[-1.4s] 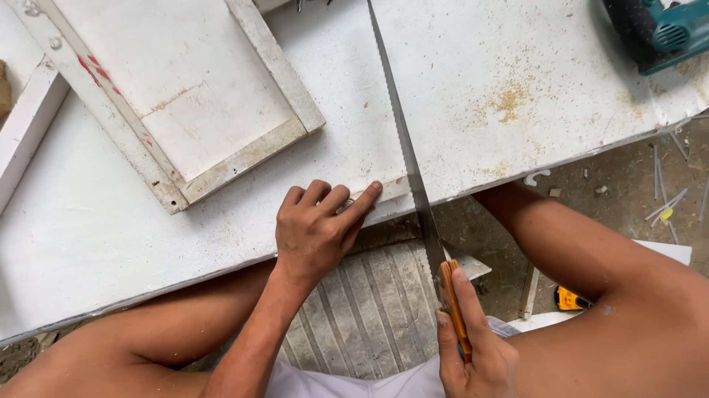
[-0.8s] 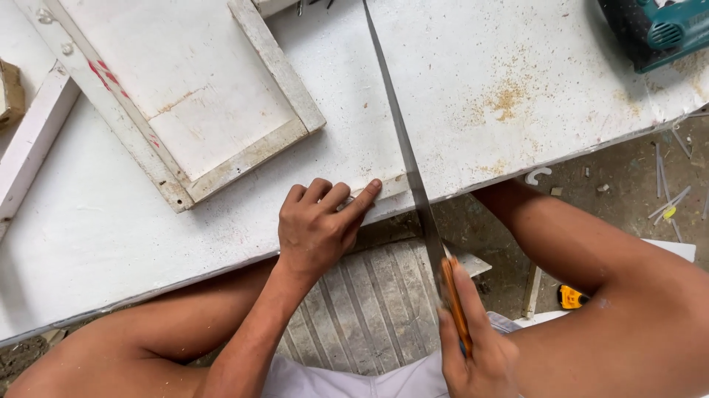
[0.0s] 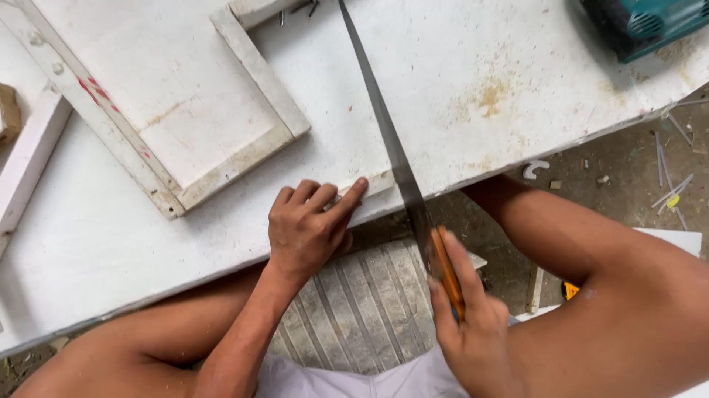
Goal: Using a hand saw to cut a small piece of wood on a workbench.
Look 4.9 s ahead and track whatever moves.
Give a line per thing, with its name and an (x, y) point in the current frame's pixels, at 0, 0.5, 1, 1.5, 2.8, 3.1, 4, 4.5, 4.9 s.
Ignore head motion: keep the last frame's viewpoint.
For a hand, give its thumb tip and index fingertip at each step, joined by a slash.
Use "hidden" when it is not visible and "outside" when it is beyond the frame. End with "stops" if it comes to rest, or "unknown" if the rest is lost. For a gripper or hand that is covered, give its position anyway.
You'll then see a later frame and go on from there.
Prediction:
hand saw with orange handle: (408, 188) (413, 208) (411, 189) (408, 197) (411, 178) (413, 187) (408, 168) (412, 194) (417, 194)
left hand: (348, 196)/(364, 180) (352, 194)/(363, 181) (356, 198)/(363, 181) (358, 198)/(365, 182) (375, 172)/(356, 186) (376, 173)/(356, 188) (375, 173)/(355, 190) (375, 173)/(356, 189) (381, 175)/(359, 189)
right hand: (433, 287)/(452, 240) (445, 316)/(460, 267) (439, 287)/(456, 233) (429, 289)/(440, 236) (436, 272)/(456, 218) (441, 281)/(459, 229) (429, 263)/(449, 209) (443, 290)/(460, 235) (447, 287)/(462, 234)

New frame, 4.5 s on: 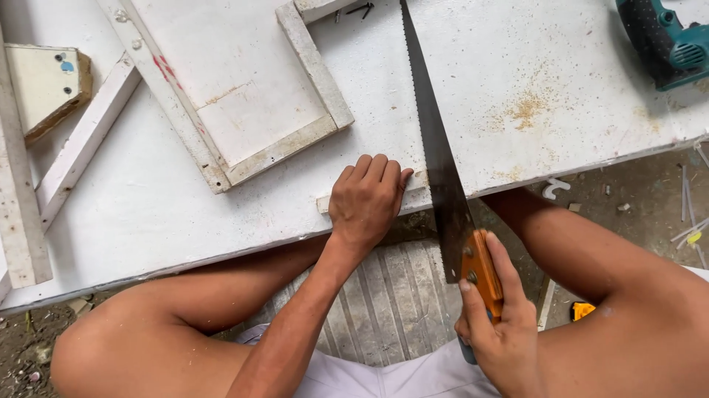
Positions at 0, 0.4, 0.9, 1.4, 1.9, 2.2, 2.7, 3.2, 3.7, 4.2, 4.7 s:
hand saw with orange handle: (445, 193) (449, 194) (449, 193) (444, 184) (468, 179) (452, 177) (451, 190) (461, 175) (487, 182) stops
small white wood strip: (373, 192) (376, 193) (376, 192) (377, 194) (376, 192) (376, 193) (377, 191) (378, 194) (379, 190) (269, 137) (272, 133)
left hand: (412, 170)/(390, 184) (417, 173)/(393, 184) (415, 173)/(392, 186) (417, 172)/(395, 184) (406, 169)/(392, 177) (400, 165)/(389, 175) (399, 163)/(390, 176) (398, 162)/(389, 175) (397, 160)/(386, 178) (290, 93)/(273, 123) (298, 86)/(282, 119)
right hand: (467, 286)/(488, 236) (471, 285)/(489, 236) (460, 287)/(482, 240) (456, 267)/(472, 219) (482, 270)/(510, 221) (469, 265)/(489, 217) (470, 281)/(486, 230) (473, 263)/(492, 213) (502, 258)/(523, 211) (509, 256)/(533, 212) (510, 255)/(536, 212)

